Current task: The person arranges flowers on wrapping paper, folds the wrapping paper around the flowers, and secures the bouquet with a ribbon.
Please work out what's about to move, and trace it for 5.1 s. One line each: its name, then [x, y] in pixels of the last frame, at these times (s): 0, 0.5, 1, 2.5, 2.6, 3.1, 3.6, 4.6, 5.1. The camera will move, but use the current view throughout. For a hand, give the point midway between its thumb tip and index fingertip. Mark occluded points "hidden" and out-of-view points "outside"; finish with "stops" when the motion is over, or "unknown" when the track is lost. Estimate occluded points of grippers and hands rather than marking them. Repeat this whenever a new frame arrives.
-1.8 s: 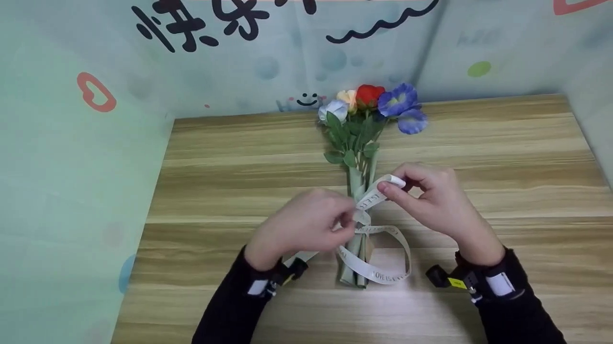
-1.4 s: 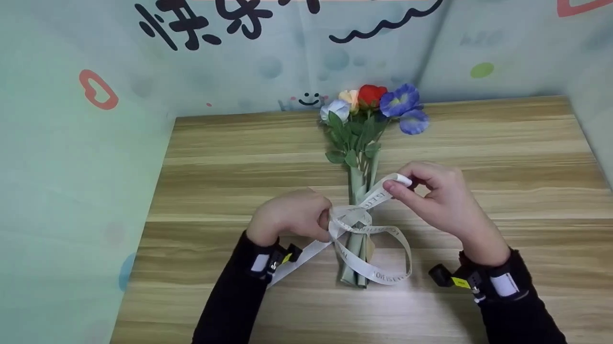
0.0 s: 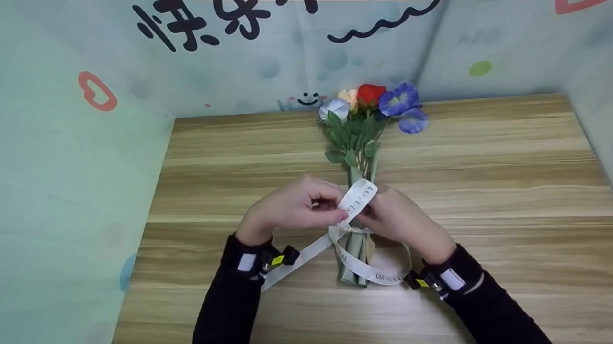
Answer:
white printed ribbon: [351, 227] [354, 228] [355, 225] [357, 226] [357, 226] [353, 227] [358, 217] [364, 207] [362, 211]
left hand: [340, 211] [336, 212] [335, 210] [333, 206] [334, 206] [335, 206] [329, 203] [302, 205] [294, 209]
right hand: [351, 201] [365, 201] [381, 210] [383, 227] [383, 237] [371, 252] [378, 222] [422, 190] [428, 192]

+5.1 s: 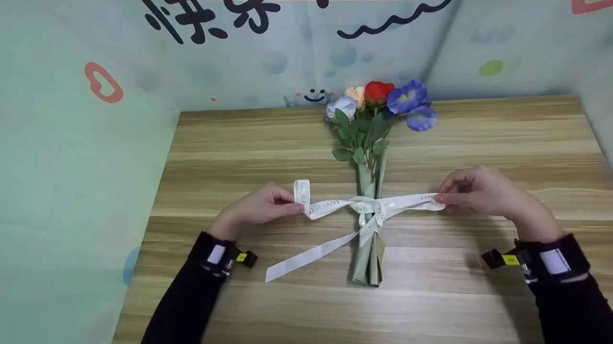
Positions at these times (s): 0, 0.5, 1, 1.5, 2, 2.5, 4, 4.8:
left hand: [299, 206] [354, 206] [375, 210] [364, 192] [341, 184] [312, 193] [322, 193] [340, 203]
right hand: [436, 192] [397, 168] [383, 189] [385, 189] [405, 195] [418, 194] [378, 223] [454, 257]

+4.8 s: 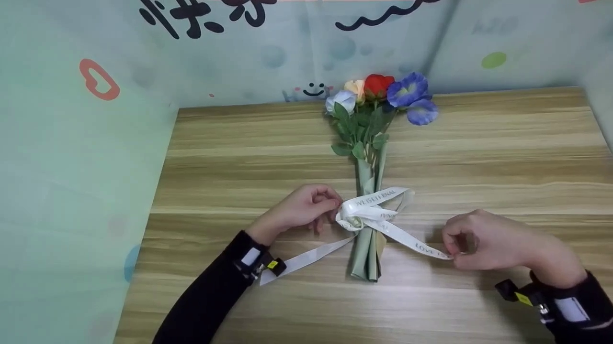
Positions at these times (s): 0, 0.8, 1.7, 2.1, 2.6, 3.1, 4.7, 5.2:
white printed ribbon: [362, 213] [366, 214] [374, 216] [386, 220] stops
left hand: [339, 199] [347, 212] [322, 215] [309, 216] [294, 215] [304, 207] [363, 196] [369, 203]
right hand: [453, 252] [406, 194] [482, 224] [507, 233] [508, 232] [469, 189] unknown

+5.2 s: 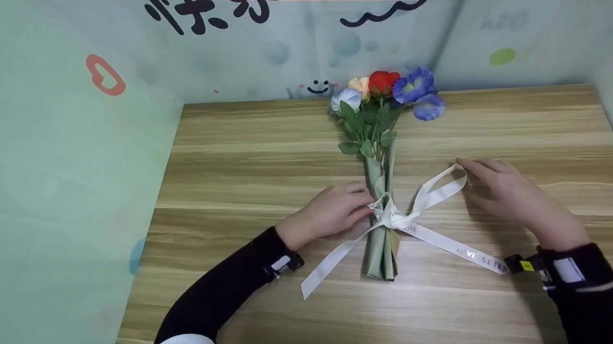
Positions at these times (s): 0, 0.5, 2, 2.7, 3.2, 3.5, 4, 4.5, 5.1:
white printed ribbon: [391, 218] [384, 216] [387, 225] [388, 224] [393, 226] [396, 226] [399, 231] [394, 227] [388, 226]
left hand: [373, 201] [335, 205] [279, 218] [306, 212] [386, 217] [389, 219] [387, 220] [354, 200] [323, 209]
right hand: [462, 172] [469, 201] [545, 230] [476, 215] [408, 224] [412, 223] [468, 263] [497, 249] [516, 231]

